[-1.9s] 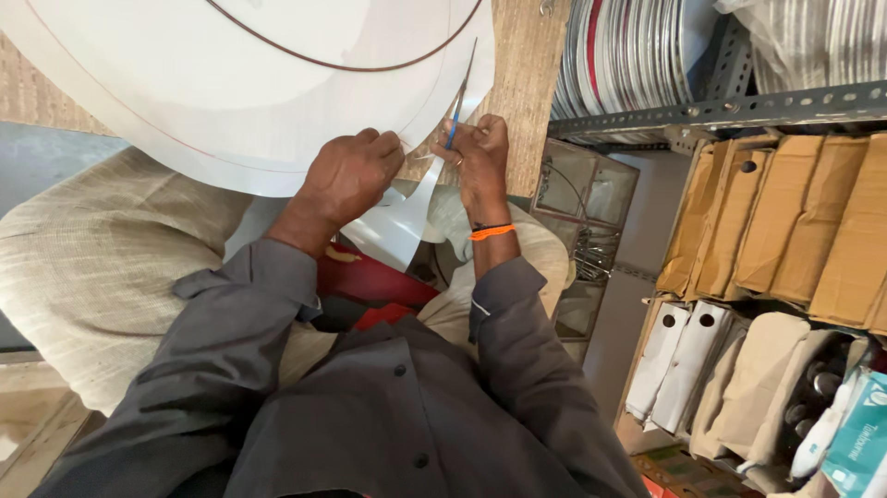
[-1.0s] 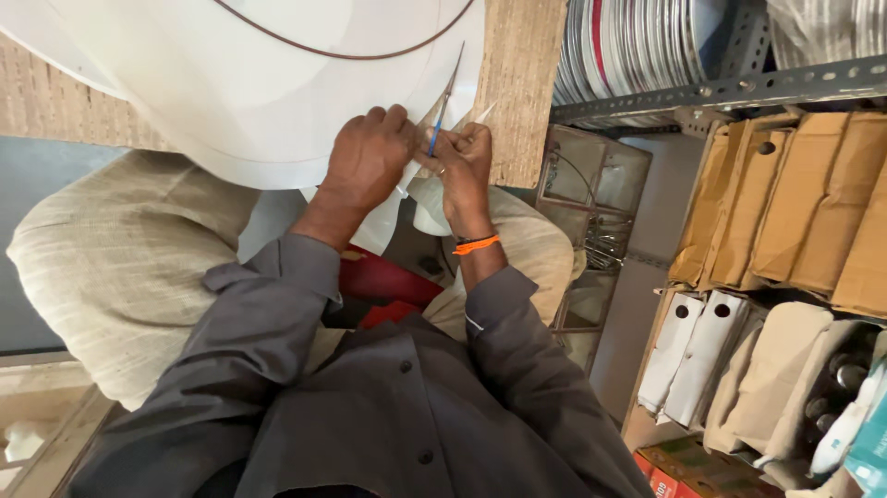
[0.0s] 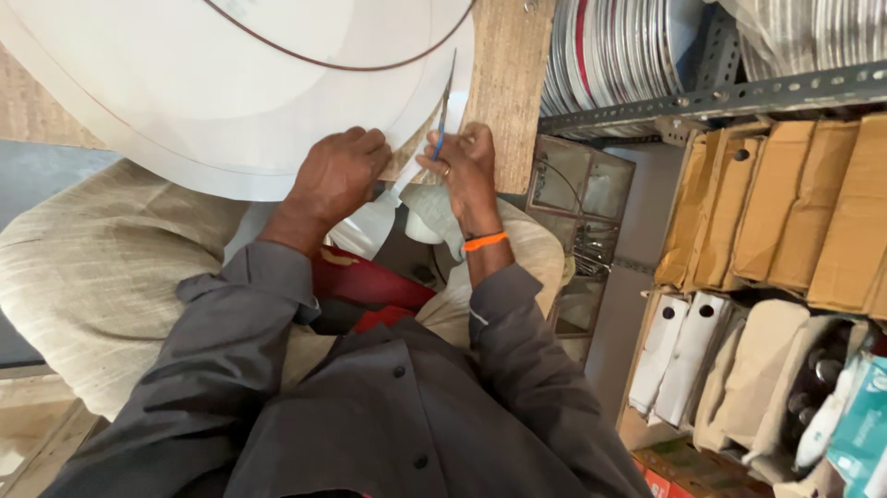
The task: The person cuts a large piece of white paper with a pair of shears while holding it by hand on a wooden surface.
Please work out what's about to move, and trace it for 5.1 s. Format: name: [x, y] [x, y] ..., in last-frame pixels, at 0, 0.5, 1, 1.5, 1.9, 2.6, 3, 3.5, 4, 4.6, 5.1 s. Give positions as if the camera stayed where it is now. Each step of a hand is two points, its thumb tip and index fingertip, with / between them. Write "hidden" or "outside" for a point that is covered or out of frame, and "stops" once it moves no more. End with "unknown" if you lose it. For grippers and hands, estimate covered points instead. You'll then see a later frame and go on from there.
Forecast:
blue-handled scissors: [446, 105] [444, 104] [446, 104] [440, 99] [447, 90] [449, 79] [448, 80] [445, 77] [444, 72] [447, 64] [449, 49]
large round white sheet: [256, 66] [244, 56] [251, 53] [238, 55] [238, 59] [232, 52] [231, 53] [232, 61] [229, 64] [223, 57] [221, 51]
brown wire ring: [340, 21] [336, 6] [209, 7] [186, 12] [186, 5] stops
left hand: [375, 169]/[380, 160] [366, 67]/[363, 47] [254, 76]/[250, 76] [391, 145]/[395, 129] [394, 153]/[395, 146] [388, 153]/[389, 144] [377, 153]/[383, 144] [381, 148]/[381, 143] [389, 145]/[387, 146] [389, 146]/[386, 147] [379, 147]/[377, 147]
right hand: [438, 140]/[459, 132] [431, 136]/[455, 134] [435, 139]/[456, 136] [431, 131]/[454, 129] [442, 125]/[460, 119] [441, 111]/[465, 107] [447, 112]/[467, 107] [443, 116]/[464, 106] [441, 107]/[464, 102] [440, 98]/[468, 95] [446, 85]/[472, 80]

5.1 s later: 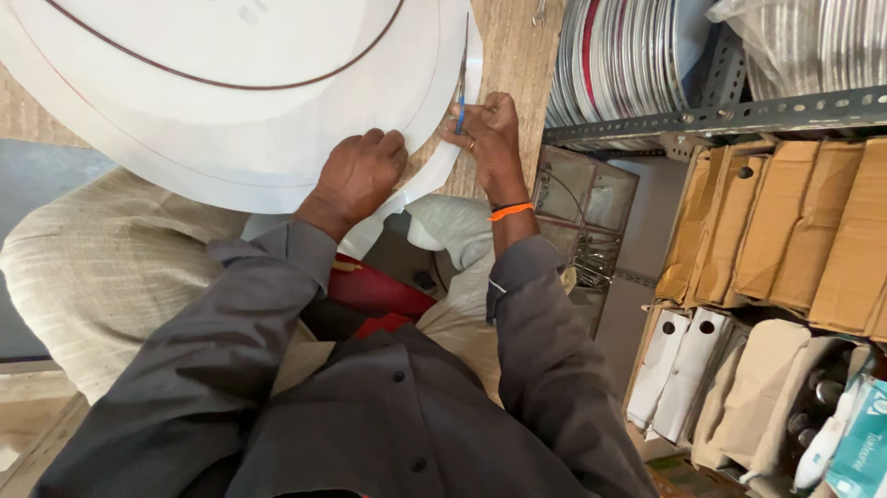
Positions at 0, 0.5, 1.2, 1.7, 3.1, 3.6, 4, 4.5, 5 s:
blue-handled scissors: [463, 75] [457, 79] [458, 80] [463, 76] [479, 60] [592, 127] [572, 251] [514, 162] hidden
large round white sheet: [247, 72] [243, 68] [244, 73] [246, 70] [258, 70] [240, 63] [263, 31] stops
long white offcut strip: [391, 208] [391, 208] [391, 208] [391, 208] [391, 208] [305, 215] [371, 249] [354, 215] [354, 215]
left hand: [392, 166]/[390, 166] [402, 140]/[406, 126] [400, 147]/[404, 139] [401, 152]/[407, 141] [390, 164]/[401, 146] [403, 190]/[407, 162] [382, 252]/[390, 238] [280, 280]/[283, 257] [54, 322]/[52, 300]
right hand: [459, 109]/[484, 104] [455, 114]/[478, 108] [455, 115]/[479, 110] [456, 105]/[484, 104] [481, 87]/[500, 73] [570, 152]/[580, 133] [536, 269]/[551, 248] [479, 187]/[505, 180] [527, 163]/[535, 162]

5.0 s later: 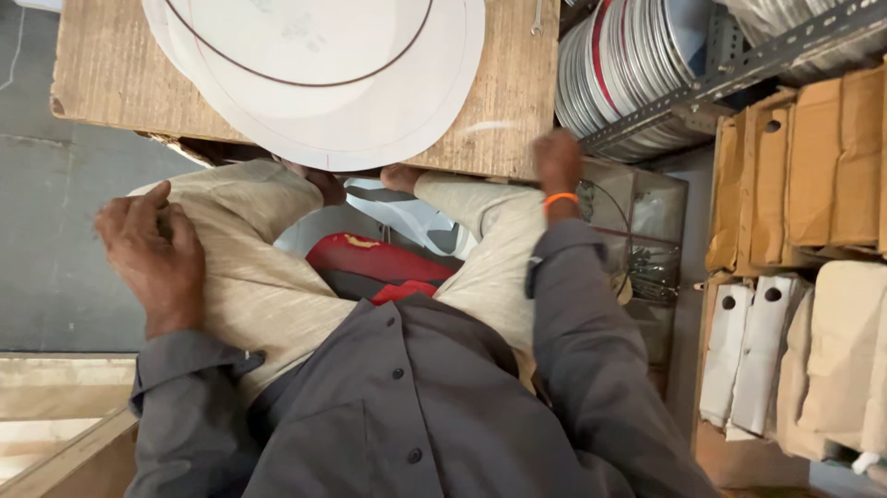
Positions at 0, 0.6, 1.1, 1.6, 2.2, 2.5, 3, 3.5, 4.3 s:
blue-handled scissors: hidden hidden hidden [299, 172] [406, 108] [512, 115] [485, 21] [485, 32] [489, 48]
large round white sheet: [326, 48] [326, 48] [326, 48] [326, 48] [326, 48] [326, 48] [318, 34] [318, 35] [343, 56]
brown wire ring: [298, 17] [298, 17] [298, 17] [298, 17] [298, 17] [298, 17] [298, 17] outside outside
small white paper sliver: [488, 126] [492, 137] [634, 148] [338, 201] hidden hidden hidden hidden hidden
left hand: [168, 221]/[170, 201] [197, 212]/[201, 190] [136, 219]/[136, 201] [321, 199]/[321, 186] [273, 126]/[273, 115] [193, 57]/[189, 51] unknown
right hand: [534, 142]/[542, 142] [494, 149]/[514, 129] [606, 156]/[610, 155] [325, 193]/[326, 201] [407, 125]/[401, 131] [510, 103]/[510, 114] [470, 37]/[474, 48] [473, 47]/[475, 58] [478, 55]/[482, 65]

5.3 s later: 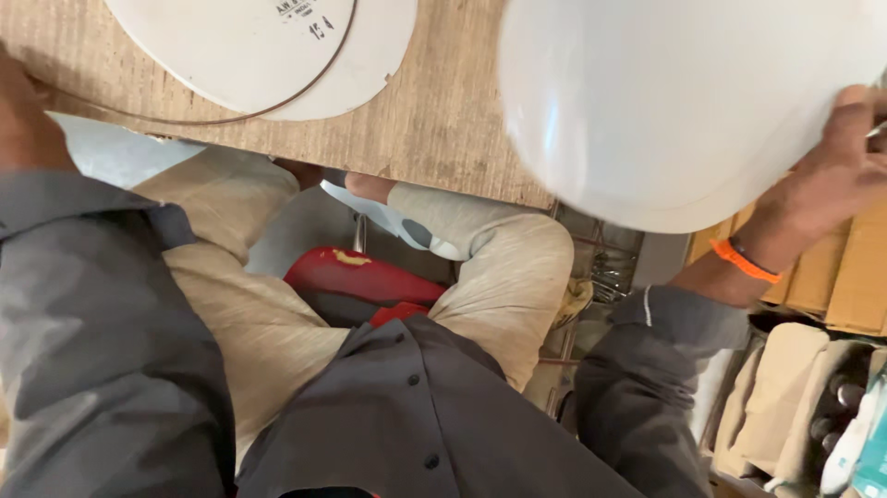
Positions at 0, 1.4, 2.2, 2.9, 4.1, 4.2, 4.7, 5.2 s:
blue-handled scissors: hidden [558, 107] [520, 91] stops
large round white sheet: [686, 76] [333, 71] [322, 43] [342, 37] [385, 60] [399, 57] [380, 50] [358, 53]
brown wire ring: [173, 28] hidden [83, 6] stops
left hand: outside/[24, 12] [138, 44]/[117, 28] [148, 15]/[150, 26] [156, 39]/outside [318, 84]/[314, 9] [292, 66]/outside [214, 57]/[204, 6] [207, 53]/[206, 26]
right hand: [850, 100]/[841, 109] [550, 134]/[565, 107] [309, 61]/[314, 4] [476, 84]/[519, 32] [490, 51]/[500, 30] [505, 39]/[515, 23] [528, 12]/outside [498, 55]/[538, 8]

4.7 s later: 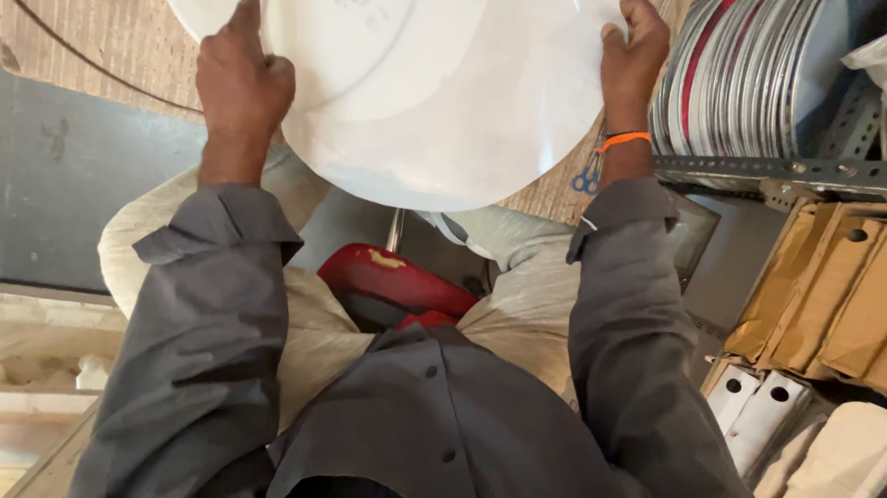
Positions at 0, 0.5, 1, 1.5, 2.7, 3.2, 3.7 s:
large round white sheet: [437, 66] [412, 67] [393, 85] [445, 84] hidden [714, 346] [500, 241]
left hand: [261, 62]/[254, 7] [255, 57]/[256, 27] [237, 84]/[241, 21] [466, 107]/[465, 27] unknown
right hand: [606, 18]/outside [564, 63]/[619, 16] [447, 38]/outside [486, 23]/outside [468, 331]/[539, 258] [632, 413]/[748, 383] [659, 306]/[668, 266]

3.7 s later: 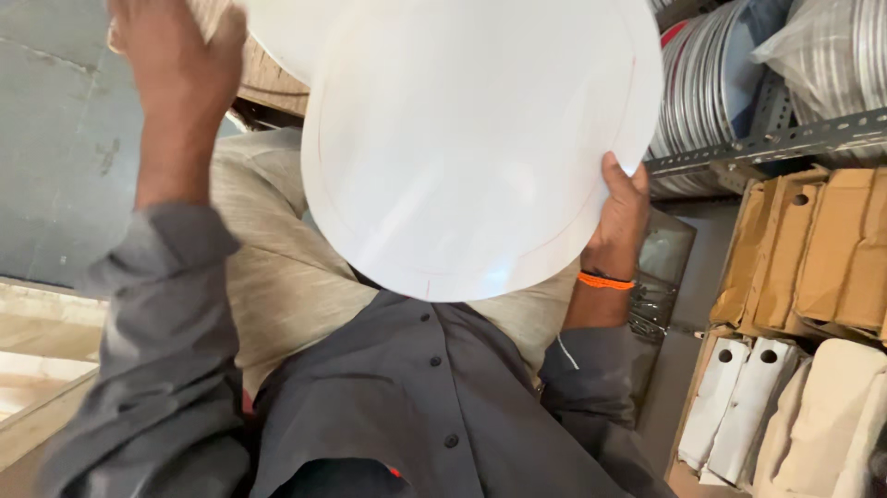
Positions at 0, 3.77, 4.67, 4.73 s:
large round white sheet: [478, 125] outside [406, 11] [399, 10]
left hand: [233, 11]/outside outside [150, 149]/[156, 146] [159, 160]/[164, 157]
right hand: [608, 155]/[613, 130] [466, 91]/[467, 82] [473, 96]/[470, 103] [473, 98]/[471, 104]

